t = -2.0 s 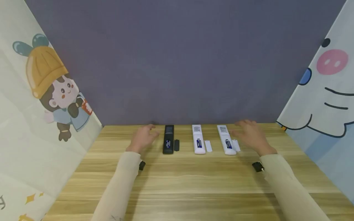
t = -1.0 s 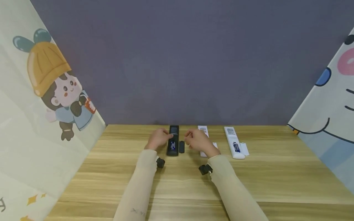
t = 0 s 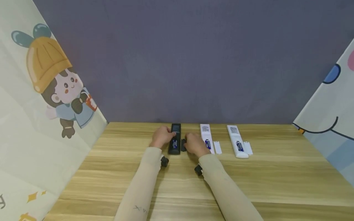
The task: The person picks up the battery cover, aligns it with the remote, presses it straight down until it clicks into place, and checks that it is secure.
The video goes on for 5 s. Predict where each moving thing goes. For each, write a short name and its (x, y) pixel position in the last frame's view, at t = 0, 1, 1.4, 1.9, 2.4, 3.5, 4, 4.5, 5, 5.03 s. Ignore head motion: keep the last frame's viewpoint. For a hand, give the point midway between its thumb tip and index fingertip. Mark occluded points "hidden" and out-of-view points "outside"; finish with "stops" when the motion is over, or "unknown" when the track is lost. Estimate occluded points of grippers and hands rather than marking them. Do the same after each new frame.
black battery cover: (183, 145) (184, 145) (185, 145) (185, 143) (186, 141) (186, 138) (186, 137) (185, 136) stops
right hand: (186, 142) (187, 142) (188, 141) (189, 140) (189, 137) (190, 134) (190, 133) (189, 131) stops

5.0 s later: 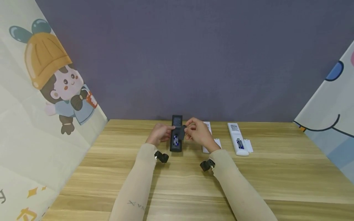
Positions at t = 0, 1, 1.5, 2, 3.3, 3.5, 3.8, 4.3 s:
black battery cover: (182, 133) (179, 136) (177, 137) stops
right hand: (186, 128) (182, 131) (181, 133) (180, 133) stops

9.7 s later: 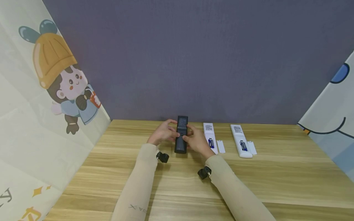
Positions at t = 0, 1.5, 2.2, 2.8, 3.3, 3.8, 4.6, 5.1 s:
right hand: (186, 130) (182, 137) stops

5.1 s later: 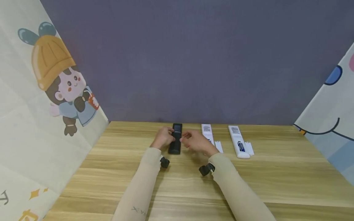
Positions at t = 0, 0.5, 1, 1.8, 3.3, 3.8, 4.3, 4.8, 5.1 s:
left hand: (175, 136) (179, 129) (192, 123) (207, 134) (207, 135) (207, 138) (206, 137) stops
right hand: (182, 137) (204, 123) (219, 120) (221, 133) (218, 140) (217, 143) (217, 142) (217, 140) (217, 139)

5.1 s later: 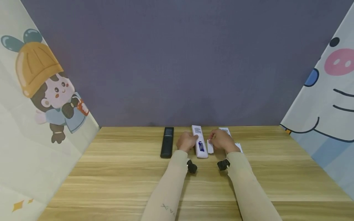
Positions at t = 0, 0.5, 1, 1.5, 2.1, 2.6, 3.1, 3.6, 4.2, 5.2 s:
white battery cover: (210, 147) (209, 144) (207, 141) (204, 138) (202, 139) (200, 141) stops
right hand: (211, 141) (211, 139) (210, 136) (206, 132) (204, 133) (203, 135) (202, 136) stops

